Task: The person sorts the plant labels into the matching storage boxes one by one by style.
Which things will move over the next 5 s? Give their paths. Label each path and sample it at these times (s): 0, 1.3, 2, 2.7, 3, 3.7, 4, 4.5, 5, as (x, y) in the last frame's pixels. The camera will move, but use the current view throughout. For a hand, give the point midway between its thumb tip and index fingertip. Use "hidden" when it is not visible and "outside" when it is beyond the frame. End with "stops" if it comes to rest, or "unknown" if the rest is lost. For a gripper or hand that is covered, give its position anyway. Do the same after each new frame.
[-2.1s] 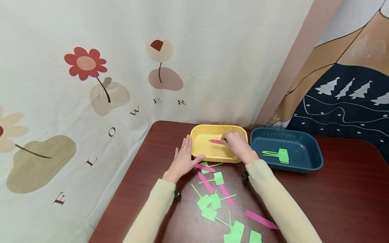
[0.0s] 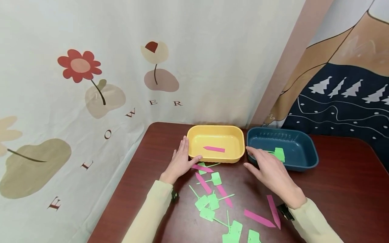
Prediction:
pink pointed plant label: (274, 211) (275, 212) (272, 205) (273, 202) (273, 202) (268, 188) (260, 182) (242, 168) (230, 155)
right hand: (241, 158) (262, 207) (266, 204) (272, 203) (272, 203) (264, 193) (256, 187) (240, 173) (228, 160)

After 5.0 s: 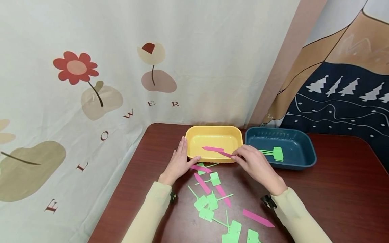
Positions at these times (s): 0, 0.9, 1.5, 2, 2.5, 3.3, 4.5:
pink pointed plant label: (228, 155) (216, 143) (213, 147) stops
right hand: (227, 160) (212, 146) (208, 148) (209, 144) (214, 145) (229, 161) (244, 194)

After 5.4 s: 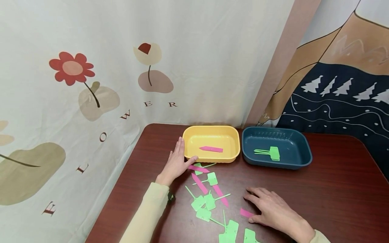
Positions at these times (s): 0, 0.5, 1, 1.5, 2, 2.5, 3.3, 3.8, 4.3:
pink pointed plant label: (253, 217) (253, 217) (255, 208) (256, 206) (256, 205) (255, 205) (243, 198) (232, 185) (225, 171)
right hand: (241, 210) (242, 211) (245, 208) (249, 206) (249, 206) (248, 206) (238, 200) (227, 188) (219, 174)

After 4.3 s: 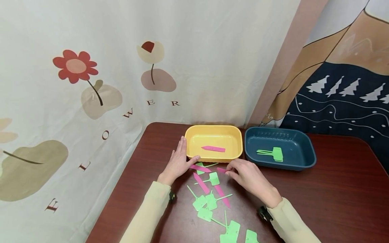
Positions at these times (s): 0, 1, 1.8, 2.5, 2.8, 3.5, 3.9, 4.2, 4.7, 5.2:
pink pointed plant label: (227, 171) (218, 145) (214, 149) stops
right hand: (221, 174) (211, 146) (205, 145) (213, 147) (216, 155) (228, 168) (239, 181) (248, 197) (252, 226) (252, 229)

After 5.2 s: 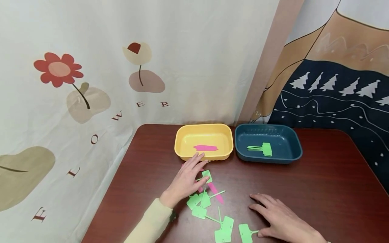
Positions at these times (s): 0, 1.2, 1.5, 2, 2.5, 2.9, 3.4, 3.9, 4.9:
green T-shaped plant label: (249, 234) (258, 203) (264, 188) (267, 166) (262, 145) (255, 145) (253, 146) stops
left hand: (203, 170) (230, 164) (233, 163) unknown
right hand: (245, 223) (263, 204) (269, 191) (273, 169) (267, 149) (260, 146) (257, 148) (258, 144) (250, 165)

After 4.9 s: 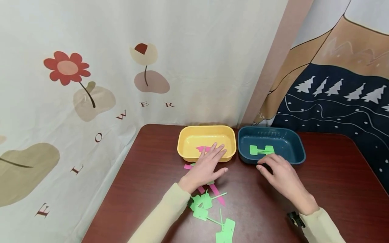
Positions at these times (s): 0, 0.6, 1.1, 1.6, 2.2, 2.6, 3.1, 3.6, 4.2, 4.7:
green T-shaped plant label: (209, 200) (209, 200) (209, 200) (209, 200) (213, 198) (225, 191) (238, 178) (250, 161) (258, 147) (256, 148)
left hand: (222, 160) (204, 162) (196, 164) (196, 165) (199, 164) (202, 163) (210, 165) (226, 165) (236, 165) (236, 167)
right hand: (253, 167) (224, 189) (216, 197) (218, 197) (222, 195) (234, 190) (249, 179) (261, 165) (268, 151) (266, 149)

